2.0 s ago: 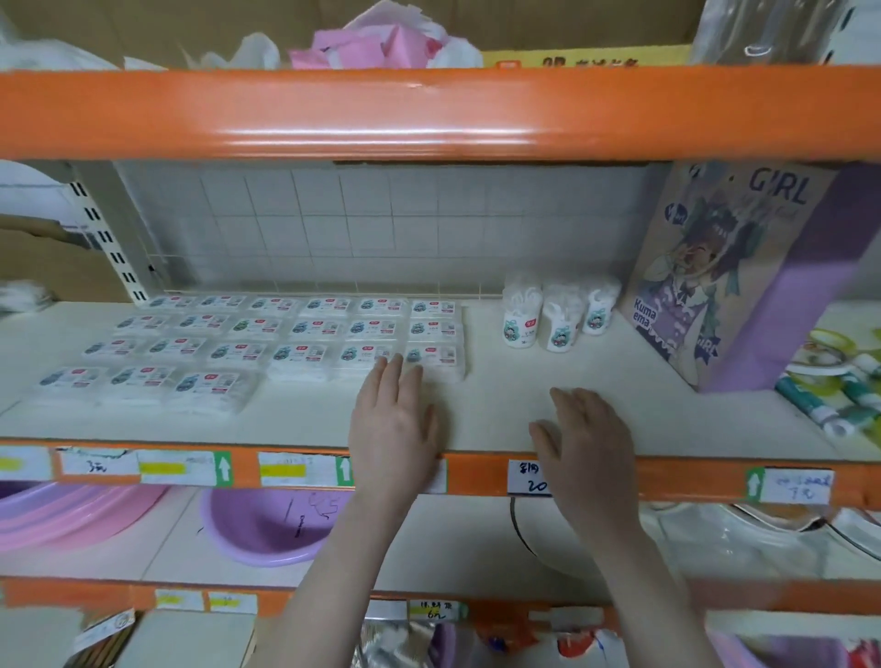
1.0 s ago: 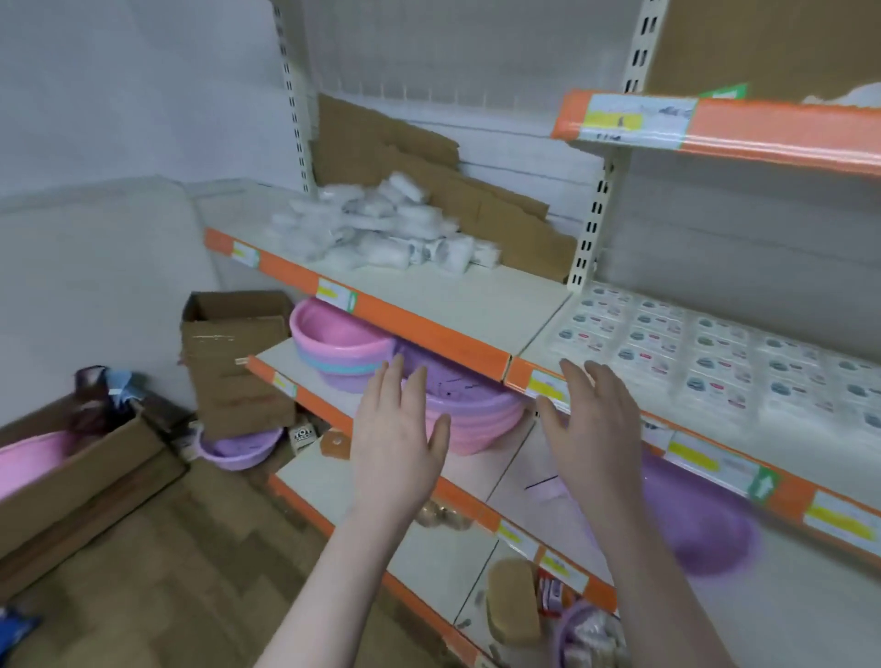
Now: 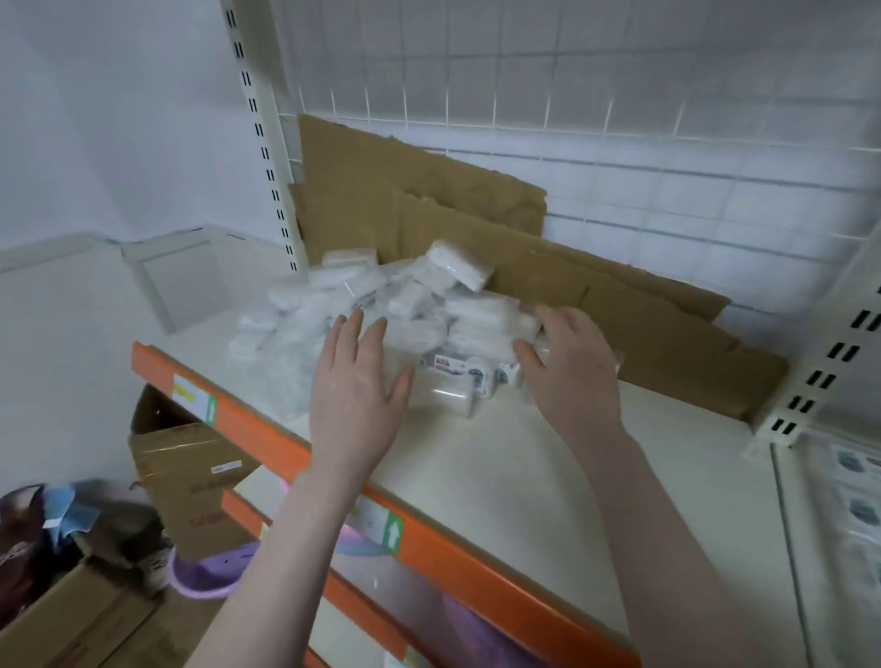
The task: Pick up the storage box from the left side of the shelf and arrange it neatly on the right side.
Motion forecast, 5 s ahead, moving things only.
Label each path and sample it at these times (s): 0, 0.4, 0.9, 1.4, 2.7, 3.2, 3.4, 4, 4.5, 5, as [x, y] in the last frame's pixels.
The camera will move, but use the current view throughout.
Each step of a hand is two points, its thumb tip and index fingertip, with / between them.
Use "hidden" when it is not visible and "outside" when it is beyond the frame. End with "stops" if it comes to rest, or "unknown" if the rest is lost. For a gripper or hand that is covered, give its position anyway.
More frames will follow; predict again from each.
clear plastic floss box: [458, 266] [458, 266] [430, 273] [461, 267] [558, 329] [566, 331] [567, 331] [577, 338] [623, 383] [820, 566]
clear plastic floss box: hidden [365, 255] [365, 255] [365, 255] [427, 283] [440, 280] [445, 282] [424, 275] [442, 320] [573, 505]
left hand: [404, 365]/[374, 333] [383, 314]/[363, 289] [371, 300]/[359, 277] [385, 295]/[374, 271] [428, 302]/[440, 276] [457, 305]/[449, 282] [459, 308]/[447, 287] [430, 306]/[438, 269] [451, 355]/[463, 296] [551, 502]/[573, 419]
right hand: [524, 343]/[538, 318] [454, 267]/[473, 240] [437, 269]/[440, 249] [451, 284]/[471, 246] [542, 348]/[568, 316] [550, 349]/[580, 312] [554, 350]/[583, 313] [559, 356]/[591, 321] [605, 403]/[638, 356] [817, 619]/[872, 530]

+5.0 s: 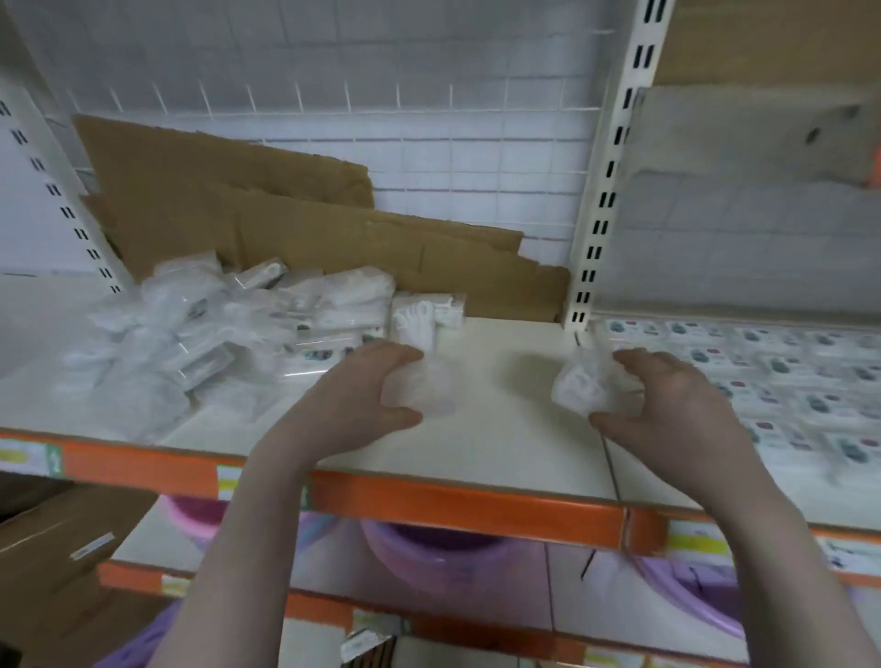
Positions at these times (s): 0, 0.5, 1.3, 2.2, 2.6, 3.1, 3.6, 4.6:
clear plastic floss box: [592, 386] [736, 521] outside outside outside outside outside outside
clear plastic floss box: [421, 386] [519, 501] [874, 459] [863, 443] [865, 441] [863, 442] stops
left hand: [423, 411]/[425, 344] [520, 547]/[518, 451] [878, 487]/[863, 408] outside/[856, 391] outside/[858, 392] outside/[855, 393] outside/[853, 394] outside/[861, 393]
right hand: [594, 417]/[612, 353] [752, 579]/[782, 502] outside outside outside outside outside outside

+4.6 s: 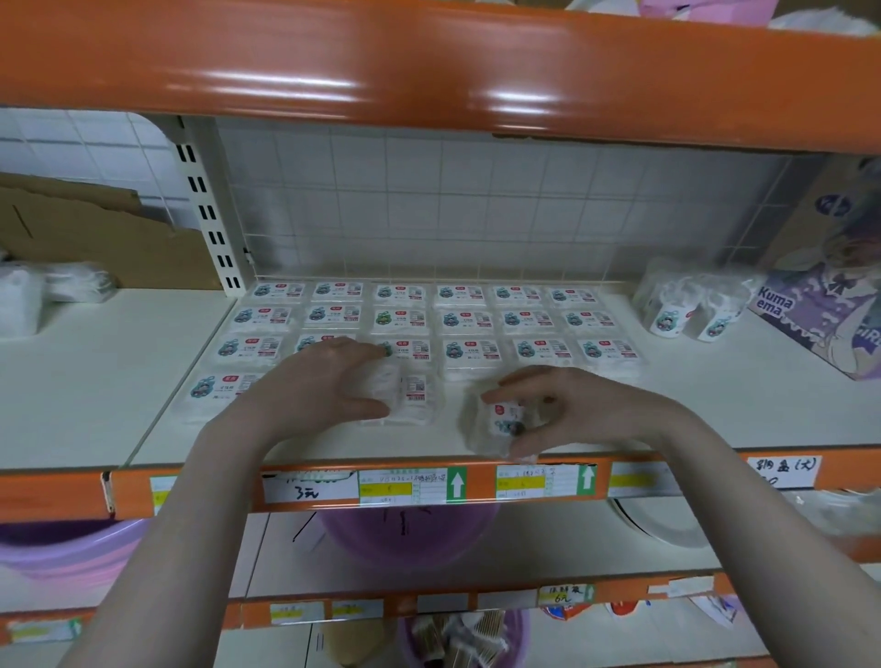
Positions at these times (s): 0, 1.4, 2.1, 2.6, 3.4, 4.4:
clear plastic floss box: [504, 420] [470, 395] stops
clear plastic floss box: [374, 387] [372, 387] [483, 361] [548, 350] [539, 352] [544, 344]
left hand: [391, 405]/[395, 339] [389, 411]/[394, 341] [499, 383]/[489, 319] [564, 372]/[547, 315] [442, 375]/[411, 366] [429, 374]/[410, 367]
right hand: [503, 446]/[476, 394] [483, 415]/[482, 392] [604, 393]/[604, 378] [648, 389]/[641, 370] [529, 348]/[523, 316] [531, 357]/[518, 322]

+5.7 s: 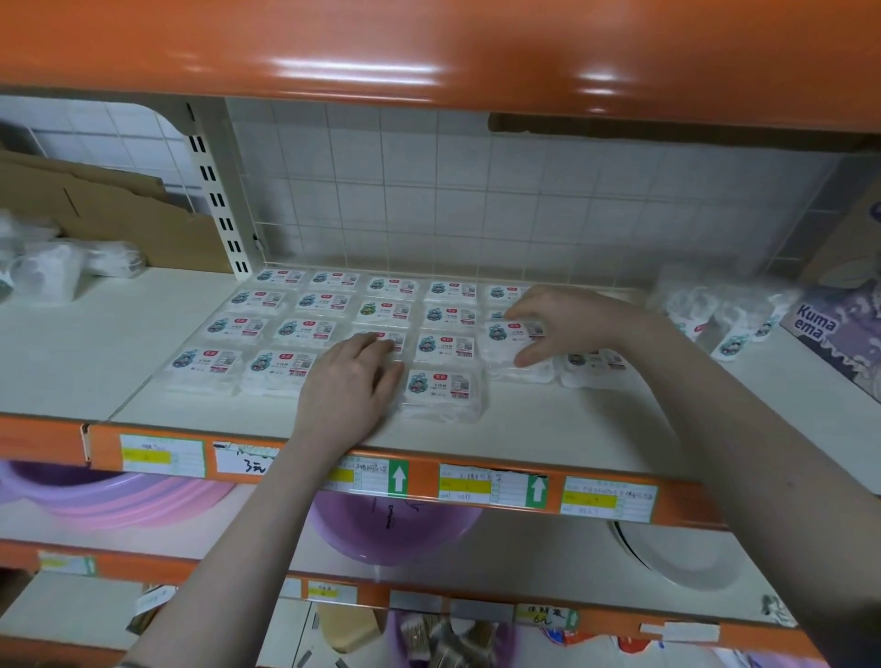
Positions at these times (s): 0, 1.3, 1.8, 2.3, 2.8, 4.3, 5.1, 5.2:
clear plastic floss box: [516, 343] [515, 393] [526, 393] stops
left hand: [395, 366]/[385, 359] [398, 360]/[387, 357] [275, 441]/[246, 404] outside outside outside outside outside
right hand: [512, 361]/[502, 316] [518, 416]/[511, 383] [433, 417]/[450, 384] [113, 465]/[144, 419] outside outside outside outside

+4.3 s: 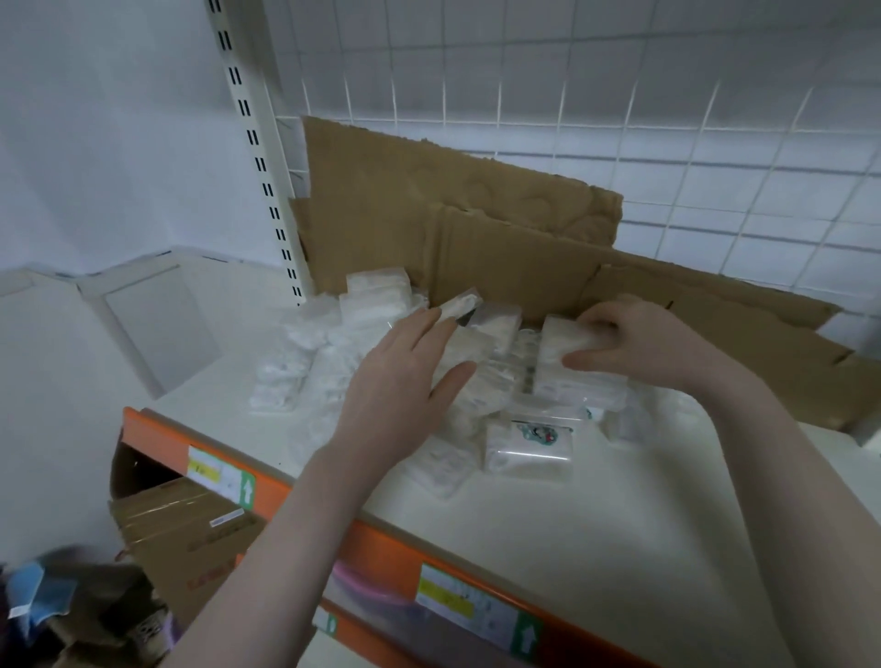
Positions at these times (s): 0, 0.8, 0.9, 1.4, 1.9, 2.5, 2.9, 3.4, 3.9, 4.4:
clear plastic floss box: [577, 354] [640, 380] [635, 381] [633, 384] [634, 389] [679, 404] [868, 584] hidden hidden hidden
clear plastic floss box: [464, 351] [478, 348] [477, 352] [475, 368] [469, 366] [497, 385] [613, 475] outside hidden outside
left hand: [469, 362]/[449, 329] [487, 358]/[478, 338] [488, 364]/[476, 340] [491, 385]/[475, 342] [491, 377]/[471, 337] [515, 410]/[508, 338] [635, 522]/[652, 422] outside unknown
right hand: [560, 358]/[574, 320] [624, 406]/[638, 359] [620, 406]/[633, 358] [615, 407]/[632, 354] [614, 408]/[629, 347] [659, 438]/[681, 375] [833, 616]/[876, 530] unknown

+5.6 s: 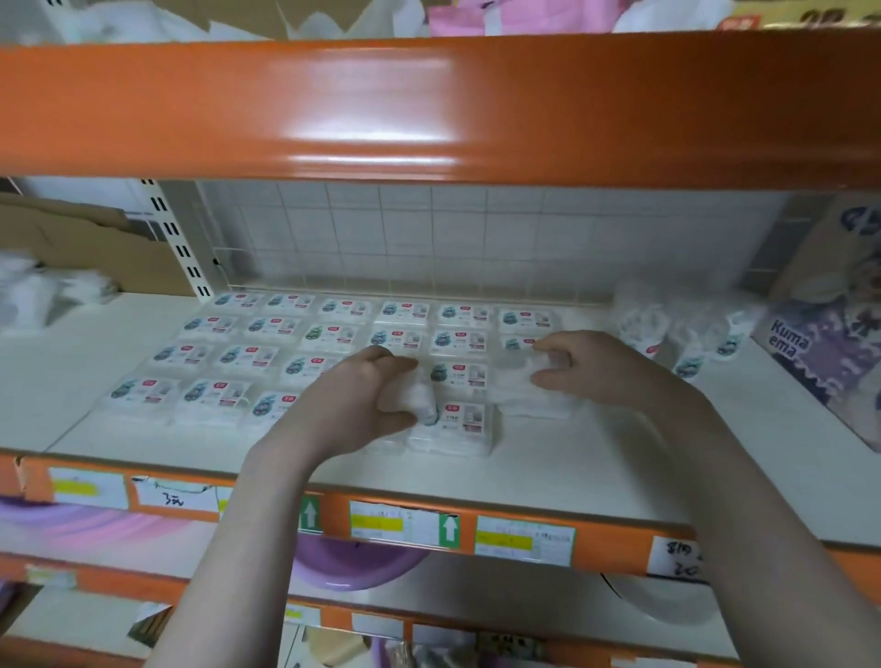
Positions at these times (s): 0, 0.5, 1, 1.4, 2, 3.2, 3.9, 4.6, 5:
clear plastic floss box: [530, 369] [532, 339] [535, 371] [538, 358] [535, 369] [528, 424] [527, 427] [527, 427] hidden
clear plastic floss box: [409, 395] [405, 386] [402, 387] [395, 387] [397, 387] [327, 412] [133, 404] [155, 384] [124, 355]
left hand: [418, 414]/[420, 352] [414, 408]/[418, 343] [410, 408]/[414, 344] [404, 409]/[407, 342] [406, 407]/[412, 344] [339, 428]/[334, 362] [139, 424]/[149, 358] [149, 415]/[183, 350] [130, 356]/[144, 340]
right hand: [528, 374]/[531, 340] [544, 352]/[532, 325] [542, 386]/[522, 343] [523, 374]/[523, 338] [541, 394]/[515, 343] [507, 440]/[512, 419] [294, 395]/[324, 375] [268, 386]/[305, 379] [267, 386]/[305, 377]

